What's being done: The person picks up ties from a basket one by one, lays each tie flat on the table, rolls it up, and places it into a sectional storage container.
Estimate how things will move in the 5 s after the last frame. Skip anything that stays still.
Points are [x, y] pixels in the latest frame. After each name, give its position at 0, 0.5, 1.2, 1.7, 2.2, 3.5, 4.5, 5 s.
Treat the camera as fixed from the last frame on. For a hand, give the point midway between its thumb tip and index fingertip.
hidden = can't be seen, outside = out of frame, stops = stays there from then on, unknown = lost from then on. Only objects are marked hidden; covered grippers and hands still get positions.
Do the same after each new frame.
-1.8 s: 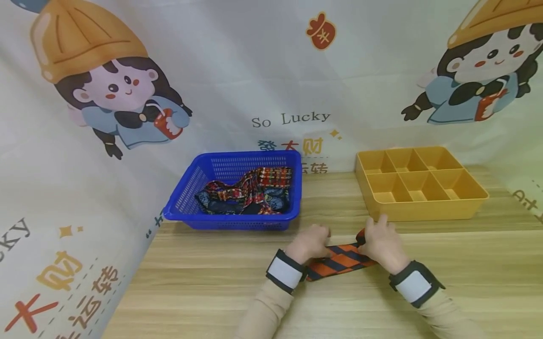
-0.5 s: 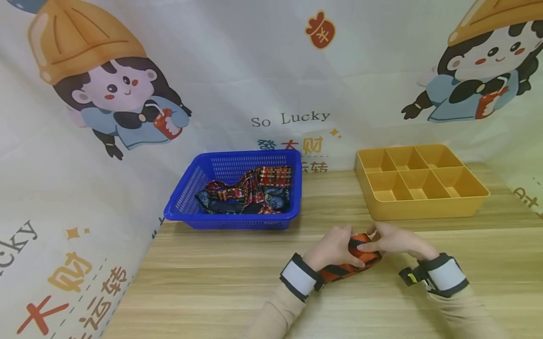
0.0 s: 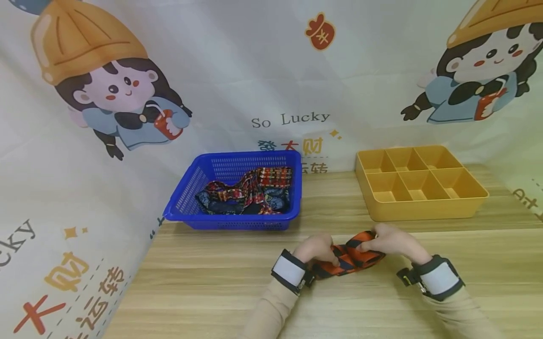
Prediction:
orange and navy striped tie: [350, 256] [347, 240] [342, 234] [349, 233] [384, 182] [387, 192] stops
red multicolored plaid tie: [253, 186] [253, 186] [253, 186] [253, 186] [253, 186] hidden [262, 156] [305, 178]
left hand: [323, 254] [331, 243] [331, 231] unknown
right hand: [352, 242] [343, 235] [332, 229] [337, 224] [369, 179] [371, 205] [357, 202] [287, 200]

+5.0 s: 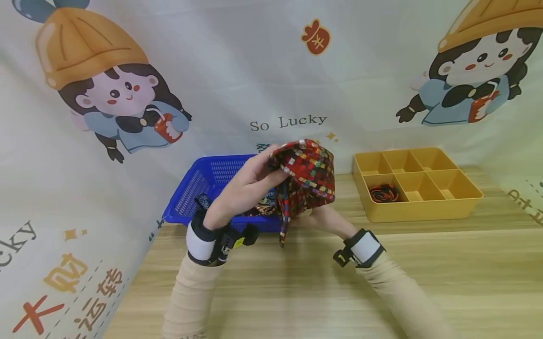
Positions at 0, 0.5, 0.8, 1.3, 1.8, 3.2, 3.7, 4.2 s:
red multicolored plaid tie: [301, 179] [304, 172] [321, 227] [326, 264] [324, 261] [344, 248] [337, 256] [338, 256]
left hand: [283, 161] [228, 170] [234, 217] [219, 264] [224, 251] [212, 238] [191, 255] [223, 237]
right hand: [284, 201] [354, 172] [389, 216] [410, 250] [428, 236] unknown

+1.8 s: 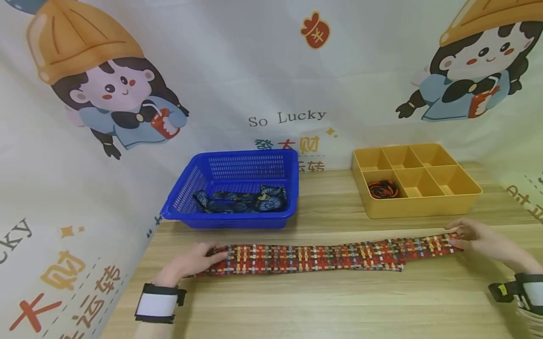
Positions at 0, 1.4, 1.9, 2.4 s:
red multicolored plaid tie: [322, 257] [343, 244] [336, 252] [337, 252]
left hand: [223, 248] [210, 235] [190, 252] [221, 234]

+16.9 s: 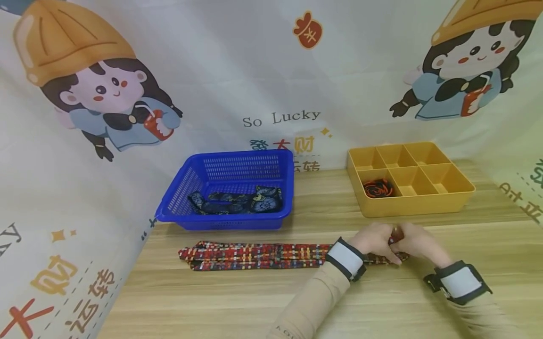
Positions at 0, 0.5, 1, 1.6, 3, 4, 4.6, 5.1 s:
left hand: [379, 247] [370, 249] [365, 244] [367, 246] [343, 244] [338, 256] [338, 254] [351, 242]
right hand: [379, 239] [378, 241] [377, 235] [369, 239] [359, 240] [353, 233] [354, 236] [351, 237]

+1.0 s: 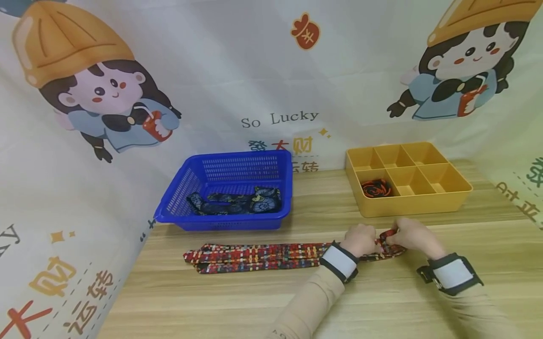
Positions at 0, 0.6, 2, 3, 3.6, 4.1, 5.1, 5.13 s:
red multicolored plaid tie: [293, 255] [292, 255] [284, 256] [288, 254] [287, 254] [285, 255] [279, 254] [279, 254]
left hand: [363, 244] [366, 245] [342, 244] [337, 255] [336, 254] [349, 242] [336, 243] [335, 244]
right hand: [375, 235] [368, 239] [357, 239] [351, 233] [352, 236] [349, 237] [336, 239] [335, 239]

